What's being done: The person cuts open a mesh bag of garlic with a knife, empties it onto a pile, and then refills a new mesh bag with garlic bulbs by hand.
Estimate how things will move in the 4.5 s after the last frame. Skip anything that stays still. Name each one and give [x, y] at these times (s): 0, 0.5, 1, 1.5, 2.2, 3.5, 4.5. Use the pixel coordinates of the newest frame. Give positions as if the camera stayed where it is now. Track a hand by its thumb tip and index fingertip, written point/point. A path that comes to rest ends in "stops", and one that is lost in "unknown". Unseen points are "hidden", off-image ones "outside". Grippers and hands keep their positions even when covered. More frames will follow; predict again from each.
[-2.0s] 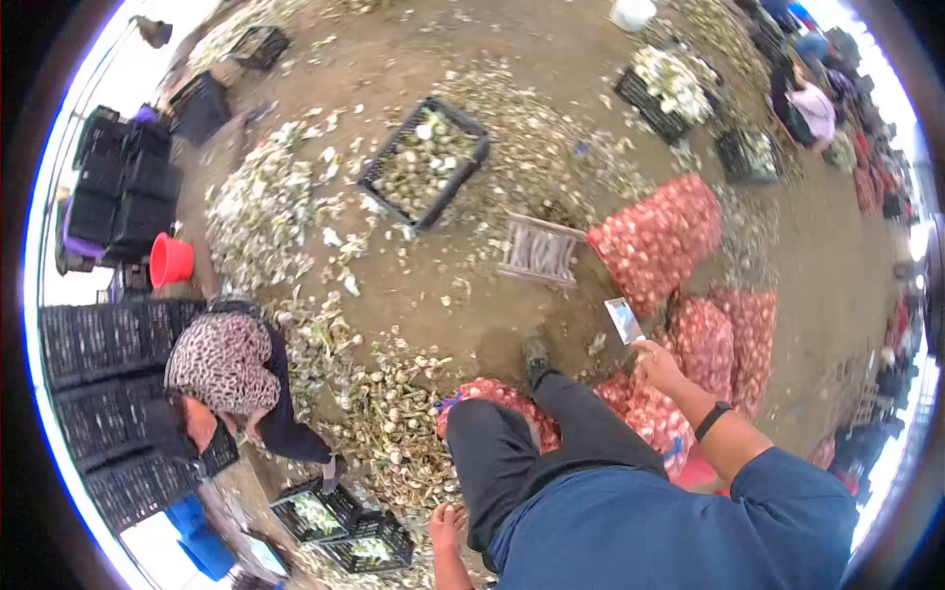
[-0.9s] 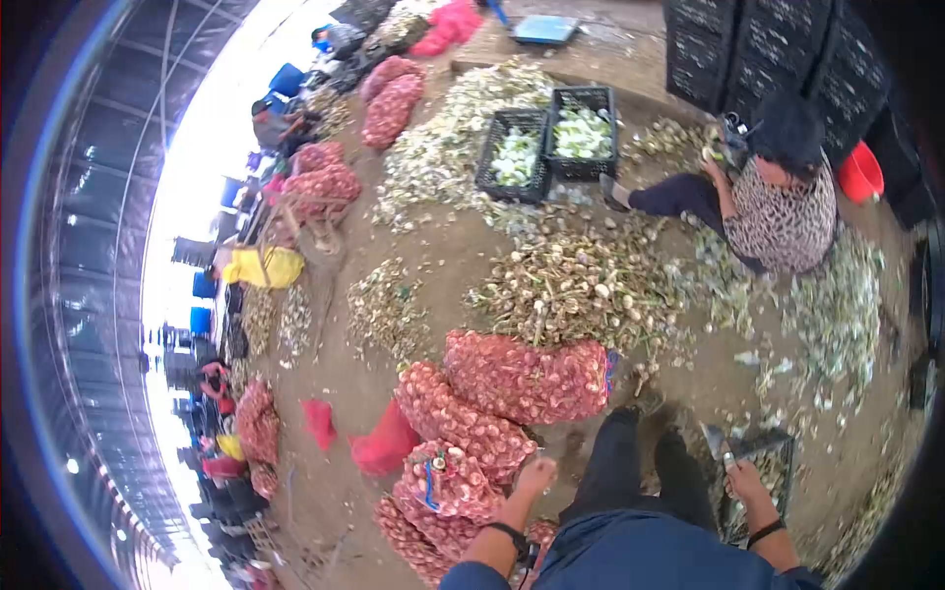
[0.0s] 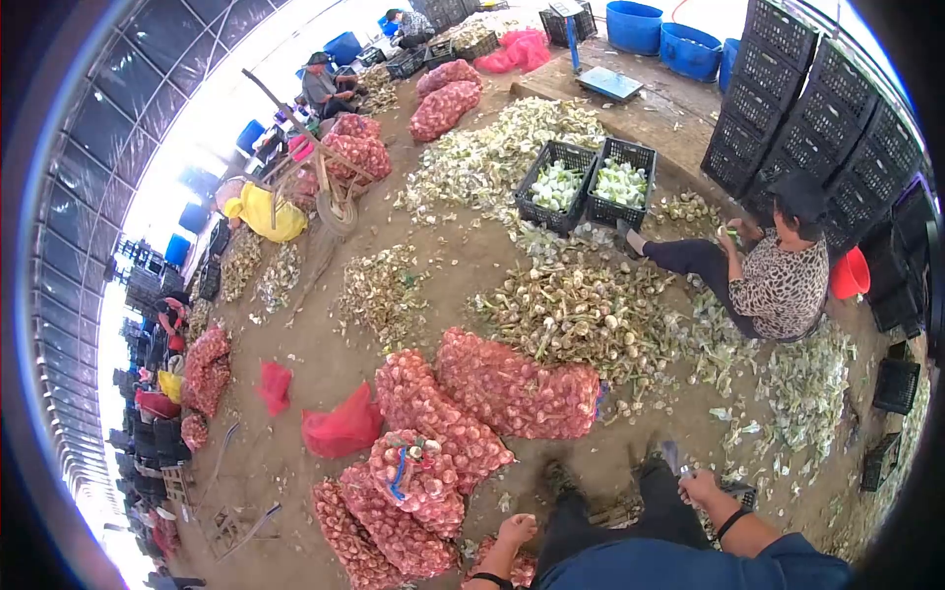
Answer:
cleaver knife: [675, 460] [691, 415] [682, 429] [692, 417] [686, 425] [687, 444] [654, 412]
red mesh garlic bag: [517, 388] [517, 388] [517, 388] [520, 402] [512, 404] [512, 395] [606, 416]
blue tie string: [602, 398] [602, 398] [602, 398] [602, 397] [601, 395] [578, 421] [616, 427]
left hand: [534, 516]/[534, 517] [598, 491]/[596, 494] [600, 414]/[596, 412] [588, 414]/[593, 403] [598, 415]/[597, 411] [578, 440]/[576, 443] [617, 461]/[610, 461]
right hand: [682, 480]/[683, 486] [698, 431]/[703, 440] [680, 447]/[685, 452] [693, 436]/[694, 447] [681, 441]/[683, 448] [685, 463]/[685, 468] [643, 434]/[642, 439]

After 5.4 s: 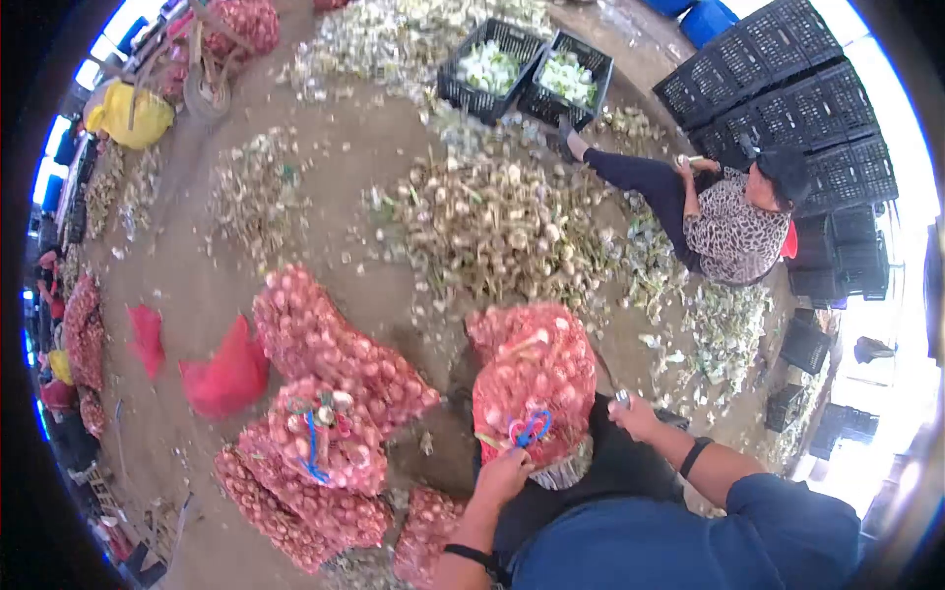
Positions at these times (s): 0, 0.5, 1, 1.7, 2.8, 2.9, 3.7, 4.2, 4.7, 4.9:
cleaver knife: [614, 388] [565, 399] [527, 395] [557, 310] [536, 429] [520, 437] [517, 414] [534, 435] [519, 458] [533, 440]
blue tie string: [532, 429] [530, 423] [533, 414] [510, 414] [535, 435] [530, 443] [527, 450] [541, 461] [541, 464] [548, 456]
left hand: [531, 465]/[525, 462] [542, 452]/[542, 446] [538, 430]/[524, 426] [525, 427]/[519, 431] [508, 451]/[517, 461] [505, 454]/[514, 464] [516, 447]/[520, 452] [524, 455]/[525, 459] [519, 466]/[523, 473] [522, 464]/[525, 471]
right hand: [608, 408]/[614, 408] [579, 427]/[583, 426] [549, 424]/[546, 417] [575, 346]/[572, 345] [559, 439]/[564, 430] [550, 440]/[554, 430] [541, 444]/[537, 438] [557, 457]/[559, 450] [548, 461]/[558, 452] [555, 451]/[569, 442]

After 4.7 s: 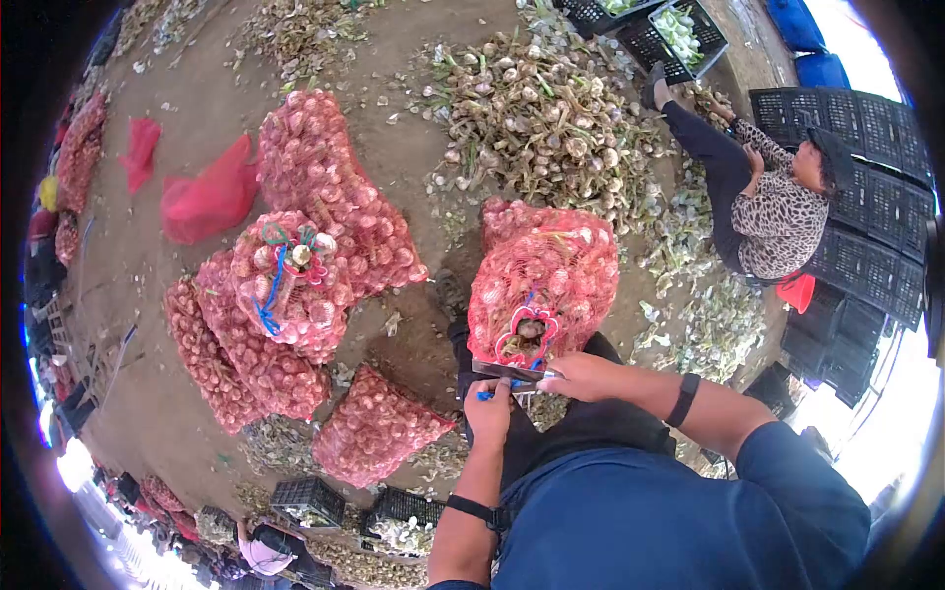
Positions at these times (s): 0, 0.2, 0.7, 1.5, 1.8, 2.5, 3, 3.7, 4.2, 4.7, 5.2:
cleaver knife: [512, 372] [529, 359] [503, 378] [554, 311] [631, 305] [256, 423] [225, 386] [255, 389] [246, 373] hidden hidden
red mesh garlic bag: [543, 280] [542, 280] [542, 282] [547, 281] [549, 300] [492, 303] [509, 279] [512, 282] [556, 269] [616, 258] [616, 291]
blue tie string: [502, 388] [513, 382] [513, 396] [438, 333] [438, 333] [438, 333] [438, 333] [438, 333] hidden hidden hidden
left hand: [505, 381]/[505, 390] [507, 380]/[508, 389] [518, 389]/[514, 395] [527, 367]/[530, 347] [512, 416]/[502, 405] [357, 383]/[359, 384] [264, 383]/[262, 389] [304, 390]/[296, 391] [537, 317]/[498, 276] [583, 238]/[584, 245] [563, 321]/[570, 335]
right hand: [545, 387]/[556, 380] [560, 378]/[574, 374] [539, 386]/[549, 375] [566, 347]/[565, 328] [621, 344]/[621, 338] [539, 313]/[535, 276] [551, 309]/[572, 279] [557, 332]/[569, 297] [613, 326]/[605, 317] [646, 330]/[646, 312] [641, 360]/[634, 354]

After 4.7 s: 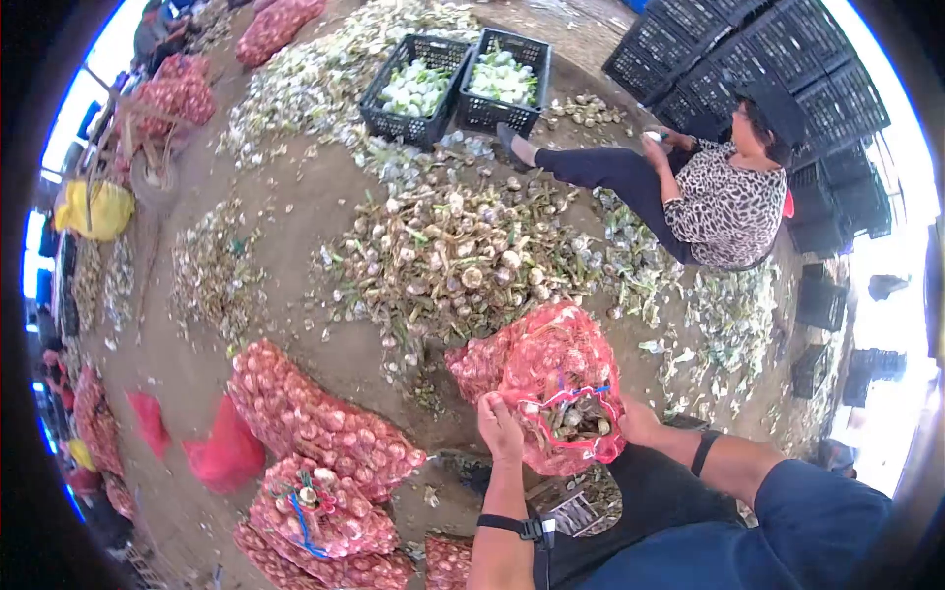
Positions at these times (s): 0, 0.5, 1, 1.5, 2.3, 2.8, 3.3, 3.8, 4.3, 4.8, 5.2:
red mesh garlic bag: [546, 381] [571, 402] [590, 469] [492, 469] [469, 379] [472, 389] [403, 410] [391, 382] [411, 335] [375, 354] [158, 381]
left hand: [495, 395]/[503, 398] [520, 473]/[534, 481] [556, 558]/[568, 563] [366, 510]/[369, 507] [479, 459]/[488, 461] [479, 464]/[491, 459] [392, 489]/[399, 486] [408, 480]/[412, 472] [388, 404]/[388, 409] [332, 444]/[334, 439] [157, 532]/[165, 494]
right hand: [622, 416]/[615, 397] [644, 431]/[635, 429] [670, 467]/[662, 468] [520, 425]/[502, 412] [575, 367]/[578, 369] [570, 395]/[573, 399] [466, 403]/[485, 398] [429, 370]/[437, 360] [489, 314]/[493, 314] [491, 344]/[499, 347] [492, 312]/[467, 316]

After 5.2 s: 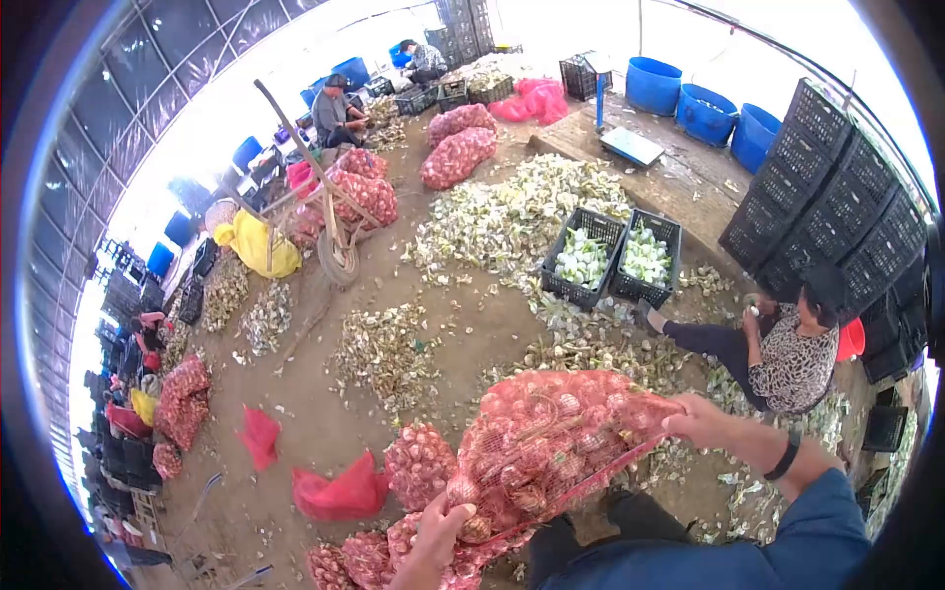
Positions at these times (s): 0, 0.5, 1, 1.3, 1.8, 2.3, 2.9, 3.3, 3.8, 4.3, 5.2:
red mesh garlic bag: [554, 440] [580, 473] [551, 472] [503, 459] [536, 455] [526, 414] [538, 452] [545, 424] [518, 427] [524, 402] [528, 453]
left hand: [473, 510]/[475, 493] [532, 530]/[529, 522] [525, 511]/[535, 501] [530, 508]/[543, 474] [545, 512]/[550, 496] [548, 464]/[564, 439] [541, 487]/[544, 469] [593, 496]/[608, 465] [532, 443]/[537, 425] [534, 413]/[538, 392] [561, 496]/[560, 483]
right hand: [667, 427]/[659, 429] [670, 482]/[664, 481] [634, 434]/[627, 437] [638, 370]/[627, 369] [657, 453]/[651, 453] [657, 385]/[650, 392] [644, 436]/[636, 435] [691, 362]/[679, 352] [647, 361]/[640, 367] [681, 236]/[661, 236] [642, 336]/[631, 327]

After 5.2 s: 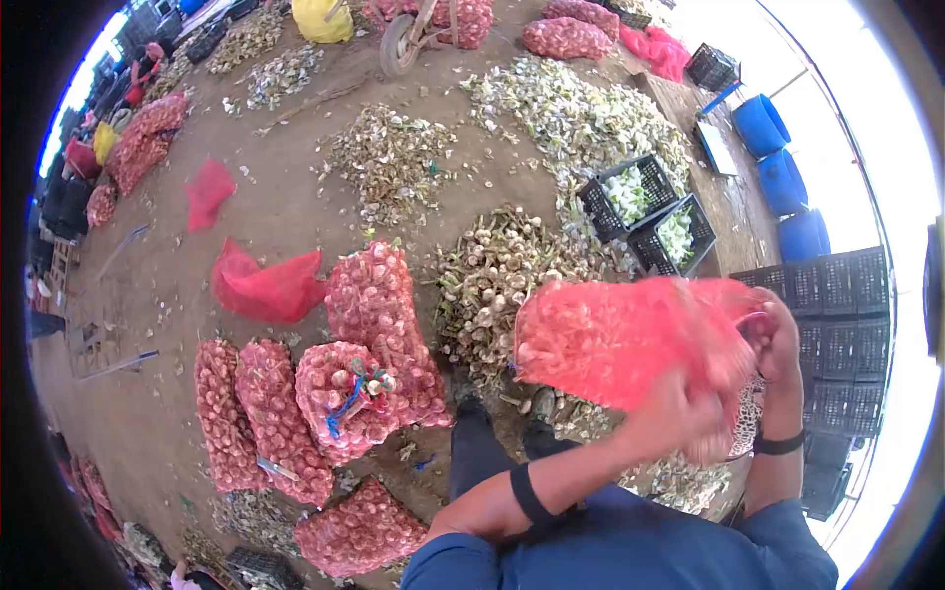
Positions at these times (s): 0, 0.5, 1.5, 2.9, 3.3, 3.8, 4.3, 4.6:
red mesh garlic bag: [632, 342] [647, 365] [643, 533] [637, 506] [636, 505] [631, 514] [631, 519] [620, 527]
left hand: [714, 405]/[703, 391] [727, 400]/[723, 387] [620, 564]/[614, 533] [560, 459]/[551, 461] [567, 453]/[547, 466] [588, 473]/[567, 485] [602, 478]/[584, 492] [617, 530]/[616, 530]
right hand: [782, 298]/[769, 285] [811, 345]/[806, 331] [683, 555]/[688, 536] [727, 504]/[717, 505] [710, 517]/[700, 517] [681, 533]/[671, 533] [678, 527]/[670, 524] [641, 542]/[648, 527]

